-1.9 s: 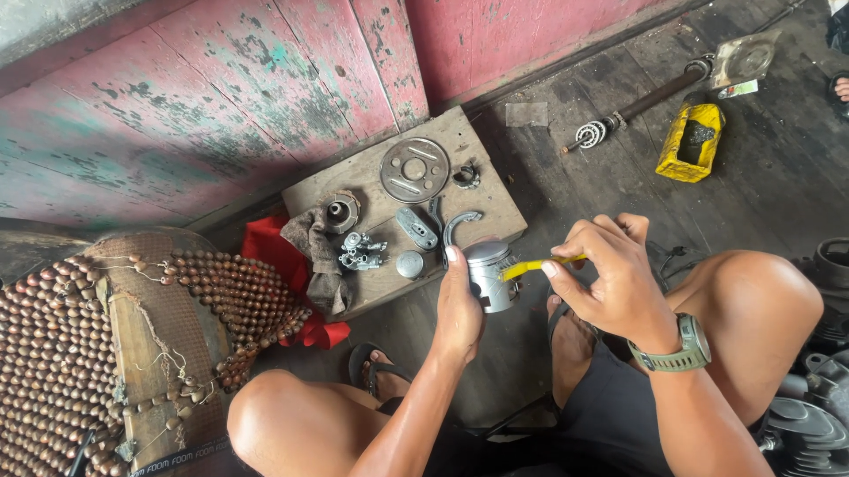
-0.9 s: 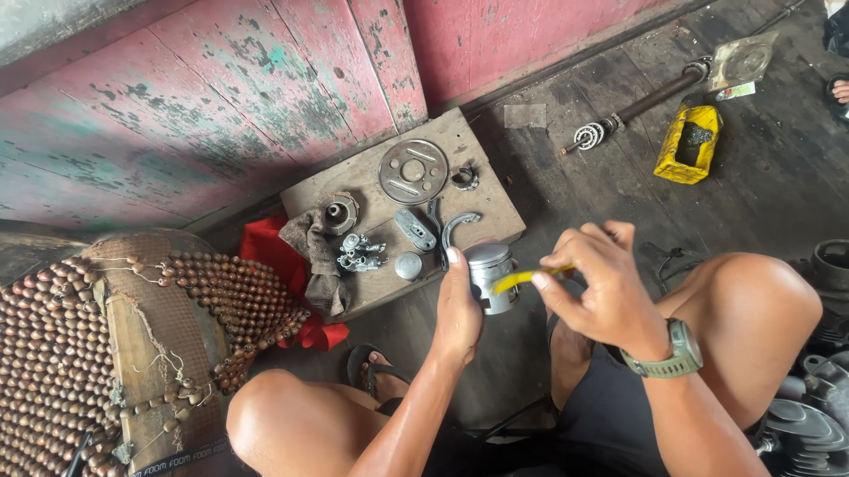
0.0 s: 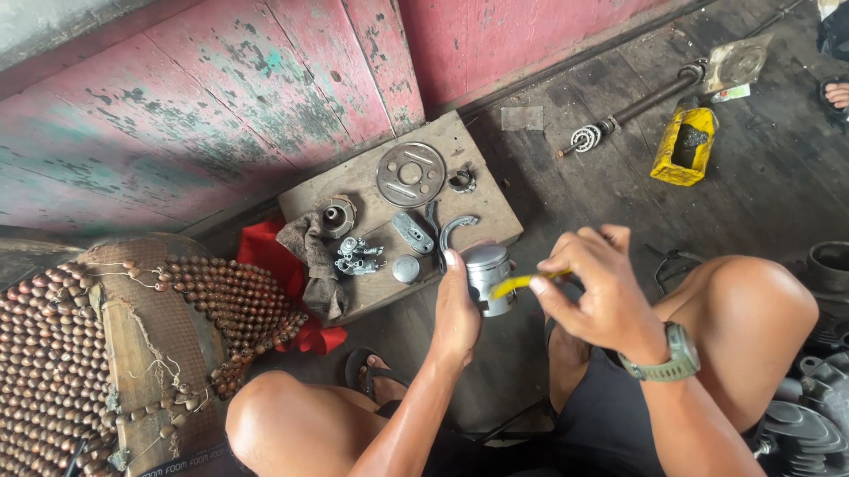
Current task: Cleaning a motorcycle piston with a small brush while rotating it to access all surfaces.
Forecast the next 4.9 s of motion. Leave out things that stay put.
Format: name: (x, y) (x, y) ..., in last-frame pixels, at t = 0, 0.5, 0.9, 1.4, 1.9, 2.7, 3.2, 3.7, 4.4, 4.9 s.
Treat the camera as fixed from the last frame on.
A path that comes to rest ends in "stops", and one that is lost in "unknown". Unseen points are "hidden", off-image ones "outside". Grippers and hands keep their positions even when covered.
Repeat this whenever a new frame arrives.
small yellow brush: (527, 280) (539, 268) (527, 281) (538, 269) (524, 285) (529, 280) (542, 268) (535, 274) (534, 277) (542, 269)

